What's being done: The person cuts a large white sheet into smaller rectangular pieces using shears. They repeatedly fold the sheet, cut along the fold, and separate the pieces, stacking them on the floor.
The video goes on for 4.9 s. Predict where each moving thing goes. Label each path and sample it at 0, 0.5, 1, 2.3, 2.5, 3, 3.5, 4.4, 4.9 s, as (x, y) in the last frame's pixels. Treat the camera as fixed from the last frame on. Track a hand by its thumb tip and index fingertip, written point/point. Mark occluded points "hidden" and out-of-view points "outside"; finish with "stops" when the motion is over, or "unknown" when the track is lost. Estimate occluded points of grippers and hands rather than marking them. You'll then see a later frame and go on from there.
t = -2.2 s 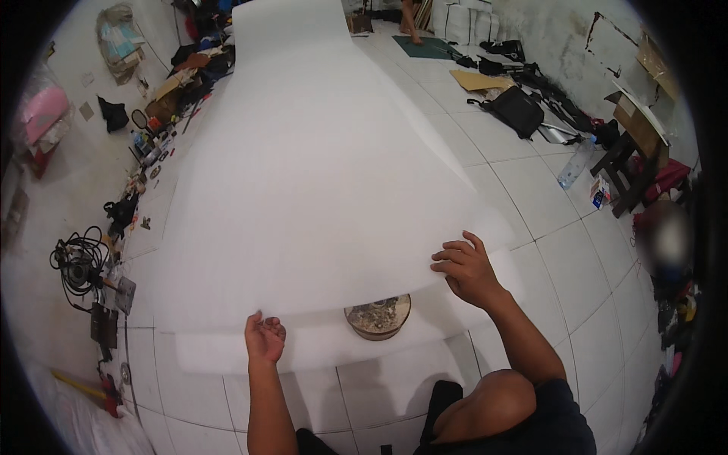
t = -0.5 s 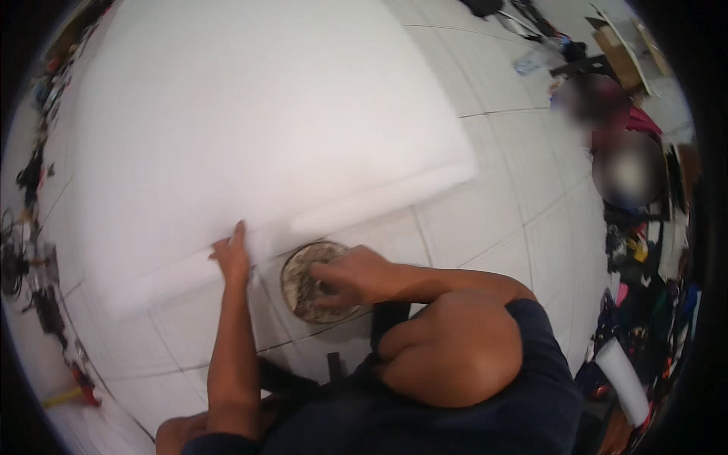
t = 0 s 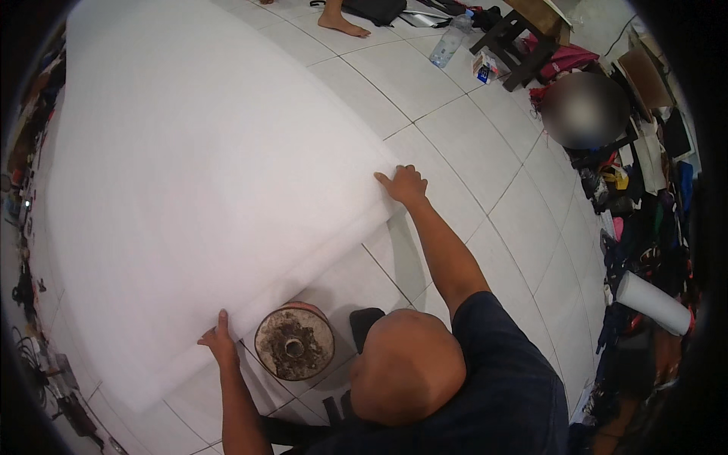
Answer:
round orange tin can: (295, 340) (295, 340) (295, 340) (295, 340) (295, 340) (293, 344) (293, 329) (248, 253) (248, 253)
white foam sheet: (205, 171) (217, 183) (224, 191) (208, 188) (213, 162) (195, 156) (181, 172) (159, 155) (159, 155)
left hand: (223, 312)/(217, 323) (176, 343)/(191, 348) (192, 347)/(192, 370) (241, 339)/(215, 311) (249, 337)/(227, 311) (245, 338)/(223, 312) (246, 336)/(226, 309) (263, 405)/(253, 391) (190, 425)/(193, 435)
right hand: (379, 176)/(400, 169) (396, 176)/(408, 176) (406, 177)/(410, 169) (381, 177)/(405, 167) (392, 178)/(415, 167) (298, 365)/(281, 348) (280, 331)/(290, 317) (399, 347)/(395, 301) (585, 91)/(572, 95)

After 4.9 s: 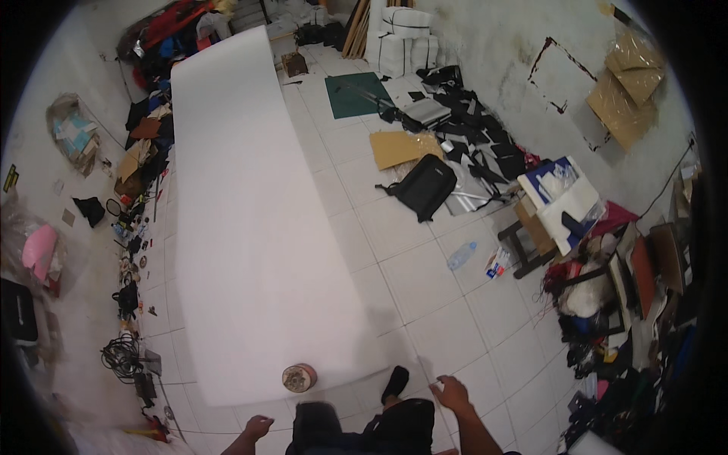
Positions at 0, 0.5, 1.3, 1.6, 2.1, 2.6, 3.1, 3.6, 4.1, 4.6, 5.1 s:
large white foam roll: (222, 59) (222, 59) (222, 59) (222, 59) (222, 59) (222, 59) (231, 54) (230, 59) (233, 57) (227, 79) (227, 79)
left hand: (270, 419)/(266, 422) (307, 353)/(306, 359) (299, 163)/(295, 174) (300, 132)/(298, 142) (265, 70)/(265, 76) (292, 81)/(296, 85) (300, 58)/(304, 62) (279, 53)/(280, 58) (298, 55)/(301, 59) (318, 53)/(318, 58) (320, 49)/(321, 53)
right hand: (429, 387)/(438, 379) (433, 212)/(437, 209) (439, 141)/(443, 144) (380, 42)/(384, 45) (302, 22)/(305, 26) (269, 25)/(274, 29) (262, 33)/(267, 34) (266, 48)/(270, 45) (273, 56)/(276, 58) (308, 46)/(306, 52) (311, 45)/(312, 47)

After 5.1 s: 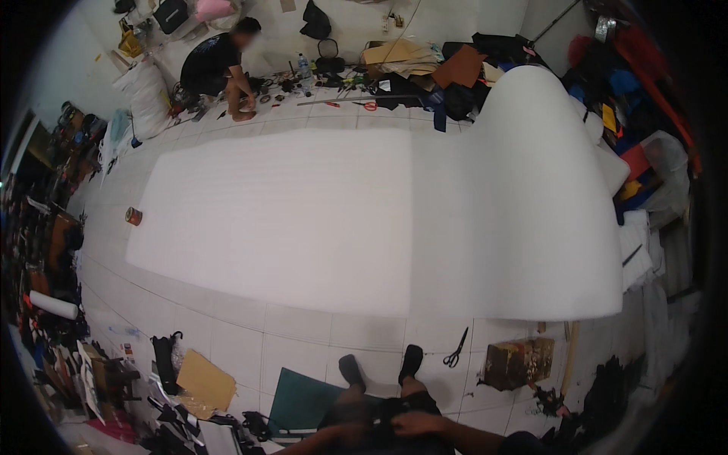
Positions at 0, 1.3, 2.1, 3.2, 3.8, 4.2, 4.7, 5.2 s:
white foam sheet: (273, 216) hidden (316, 234) (335, 261) (321, 255) (308, 253) (302, 218) (302, 218)
right hand: (394, 432)/(395, 430) (420, 320)/(422, 312) (412, 322)/(418, 318) (405, 322)/(406, 314) (407, 317)/(404, 310) (413, 318)/(412, 308) (455, 348)/(460, 348) (448, 358)/(454, 358)

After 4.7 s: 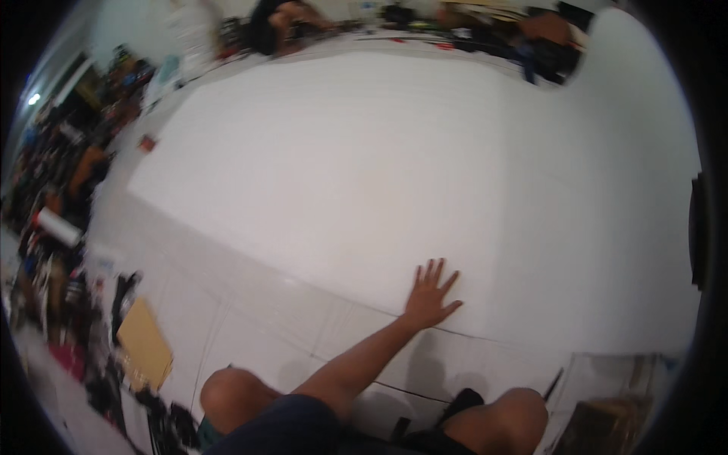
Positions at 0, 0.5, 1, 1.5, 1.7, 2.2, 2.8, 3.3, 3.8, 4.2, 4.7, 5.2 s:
large black shears: (552, 387) (552, 387) (503, 374) (476, 363) (470, 359) (475, 337) (491, 287) (499, 261) (499, 240) (502, 189) (507, 175) (502, 174)
white foam sheet: (324, 171) (324, 171) (324, 171) (400, 196) (402, 195) (396, 193) (393, 174) (401, 171) (391, 172) (393, 170) (354, 173) (354, 173)
left hand: (459, 300)/(454, 268) (458, 310)/(454, 277) (453, 334)/(465, 310) (466, 335)/(470, 314) (468, 335)/(471, 320) (463, 333)/(466, 328) (455, 338)/(460, 331) (475, 353)/(485, 314) (468, 352)/(478, 321) (466, 355)/(477, 325) (499, 252)/(485, 221) (487, 218)/(473, 192)
right hand: (530, 405)/(536, 404) (518, 424)/(526, 424) (478, 438)/(480, 419) (457, 384)/(458, 386) (449, 378)/(450, 385) (458, 357)/(457, 370) (481, 295)/(477, 318) (491, 265)/(490, 287) (491, 248)/(490, 270) (499, 187)/(500, 210) (502, 170)/(501, 191) (496, 178)/(497, 197)

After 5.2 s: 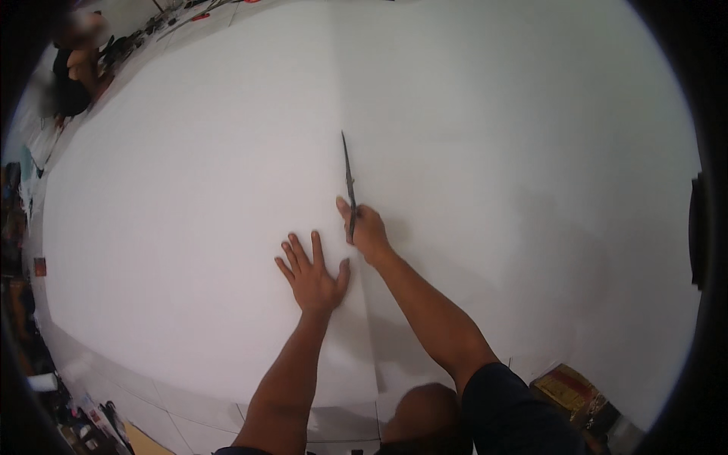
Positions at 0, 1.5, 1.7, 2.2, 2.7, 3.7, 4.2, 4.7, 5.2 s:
large black shears: (350, 188) (344, 108) (338, 61) (329, 14) (392, 60) (476, 403) hidden hidden hidden
white foam sheet: (193, 205) (193, 205) (193, 205) (193, 205) (193, 205) (193, 205) (203, 235) (211, 259) (214, 263)
left hand: (344, 263)/(313, 235) (314, 183)/(289, 160) (314, 189)/(290, 163) (317, 191)/(291, 167) (314, 176)/(287, 151) (170, 401)/(173, 400) (210, 379)/(223, 379) (215, 373)/(232, 382) (217, 372)/(234, 383)
right hand: (340, 202)/(350, 225) (341, 147)/(352, 172) (337, 100)/(346, 126) (333, 37)/(345, 56) (390, 125)/(404, 143) (449, 408)/(458, 399) (459, 353)/(468, 332) (351, 348)/(379, 341) (358, 349)/(379, 341)

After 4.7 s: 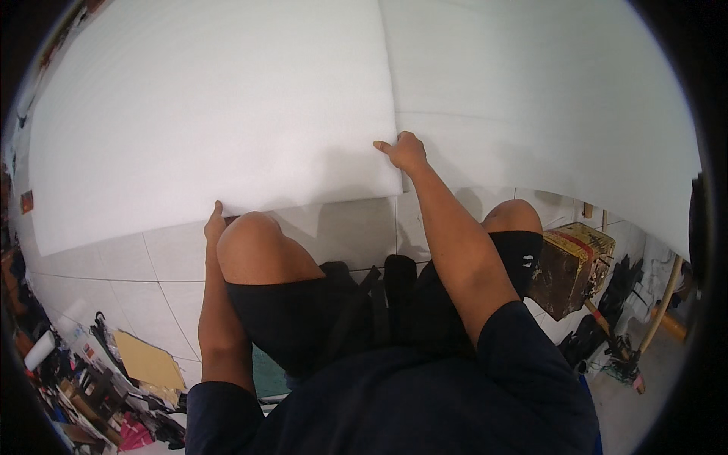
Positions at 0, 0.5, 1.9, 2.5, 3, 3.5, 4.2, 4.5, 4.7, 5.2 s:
white foam sheet: (216, 108) (219, 112) (170, 95) stops
left hand: (218, 201)/(235, 215) (220, 203)/(237, 217) (225, 215)/(211, 207) (276, 334)/(252, 324) unknown
right hand: (374, 145)/(399, 145) (380, 148)/(398, 148) (415, 175)/(425, 146) (601, 110)/(586, 111) unknown

